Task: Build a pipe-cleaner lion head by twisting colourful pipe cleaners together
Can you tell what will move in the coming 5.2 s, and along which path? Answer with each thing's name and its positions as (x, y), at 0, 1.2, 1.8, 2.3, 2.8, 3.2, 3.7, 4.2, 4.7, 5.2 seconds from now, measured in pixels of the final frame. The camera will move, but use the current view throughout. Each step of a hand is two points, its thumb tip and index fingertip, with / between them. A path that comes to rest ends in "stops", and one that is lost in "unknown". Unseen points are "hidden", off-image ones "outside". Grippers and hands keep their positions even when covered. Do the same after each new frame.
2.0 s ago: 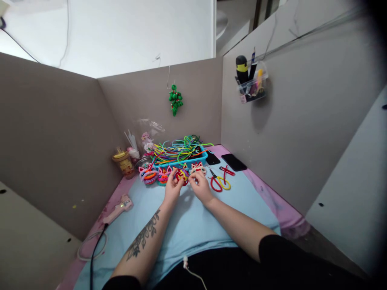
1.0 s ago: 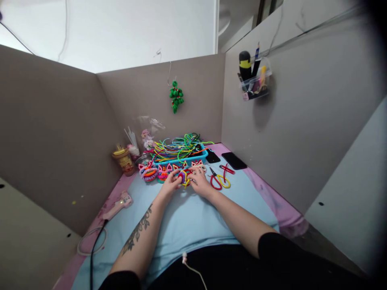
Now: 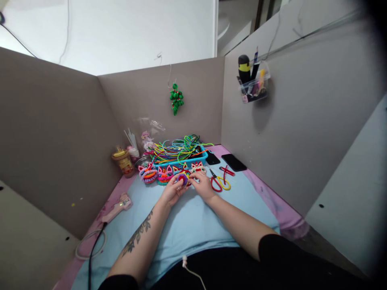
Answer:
left hand: (184, 180)/(182, 175) (183, 179)/(183, 176) (183, 182)/(182, 176) (182, 180)/(181, 175) (186, 185)/(186, 178) (183, 181)/(181, 174) (187, 181)/(187, 183) (184, 179)/(183, 185) (188, 183)/(187, 175) (184, 179)/(180, 172)

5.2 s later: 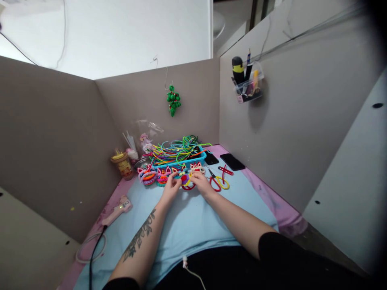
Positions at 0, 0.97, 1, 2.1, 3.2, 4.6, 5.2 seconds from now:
right hand: (189, 177)/(192, 182) (189, 178)/(187, 177) (189, 178)/(187, 177) (189, 178)/(187, 174) (188, 180)/(185, 177) (188, 181)/(185, 183) (187, 182)/(185, 178)

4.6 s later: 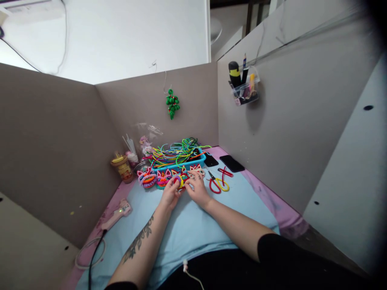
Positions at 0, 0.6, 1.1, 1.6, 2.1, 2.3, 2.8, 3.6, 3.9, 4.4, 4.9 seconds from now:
left hand: (179, 181)/(178, 177) (179, 181)/(178, 177) (181, 182)/(182, 180) (183, 183)/(184, 181) (187, 187)/(183, 176) (185, 186)/(182, 177) (186, 186)/(182, 178) (183, 187)/(182, 179) (183, 188)/(182, 179) (182, 189)/(184, 181) (186, 184)/(185, 189)

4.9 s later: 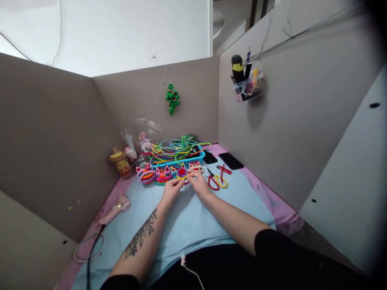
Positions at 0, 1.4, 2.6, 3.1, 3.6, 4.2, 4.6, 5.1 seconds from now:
left hand: (185, 181)/(184, 186) (184, 181)/(184, 185) (183, 180)/(183, 183) (180, 178)/(175, 171) (182, 179)/(178, 172) (180, 179)/(176, 171) (184, 181)/(179, 175) (183, 182)/(176, 168)
right hand: (188, 175)/(188, 178) (186, 179)/(186, 180) (188, 175)/(190, 176) (186, 180)/(186, 181) (185, 180)/(188, 180) (188, 180)/(194, 176) stops

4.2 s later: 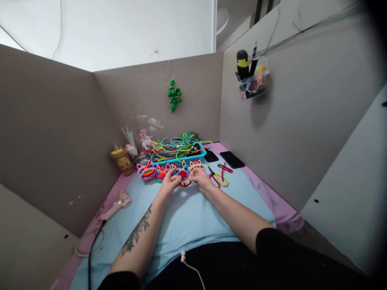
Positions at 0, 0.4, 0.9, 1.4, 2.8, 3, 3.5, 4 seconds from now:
left hand: (181, 176)/(177, 168) (184, 178)/(179, 172) (183, 180)/(176, 166) (172, 174)/(173, 169) (185, 179)/(184, 183) (184, 178)/(183, 183) (185, 178)/(180, 176) (183, 178)/(181, 173)

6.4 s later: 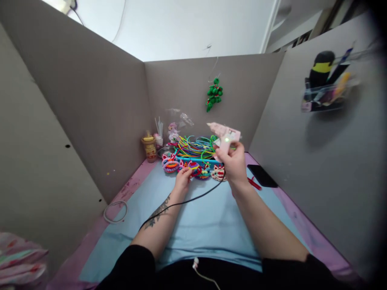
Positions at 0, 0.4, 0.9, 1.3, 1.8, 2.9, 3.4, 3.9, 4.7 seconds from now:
red, purple and yellow pipe-cleaner piece: (193, 168) (195, 166) (200, 167) (201, 167) (200, 167) (194, 167) (193, 167) (204, 170) (203, 171)
pink hot glue gun: (226, 137) (224, 177) (220, 182) (220, 182) (220, 182) (161, 170) (143, 187) (147, 186) (147, 186)
left hand: (193, 169)/(192, 170) (195, 170)/(192, 169) (198, 171)/(194, 170) (199, 171)/(194, 170) (198, 171)/(194, 170) (190, 168)/(191, 167) (193, 168)/(189, 169) (202, 174)/(196, 173) (204, 174)/(197, 174)
right hand: (215, 151)/(223, 145) (218, 181)/(217, 181) (213, 186)/(209, 176) (212, 186)/(209, 175) (212, 186)/(207, 176) (156, 178)/(157, 180) (143, 188)/(147, 184) (211, 179)/(210, 174) (209, 179)/(207, 176)

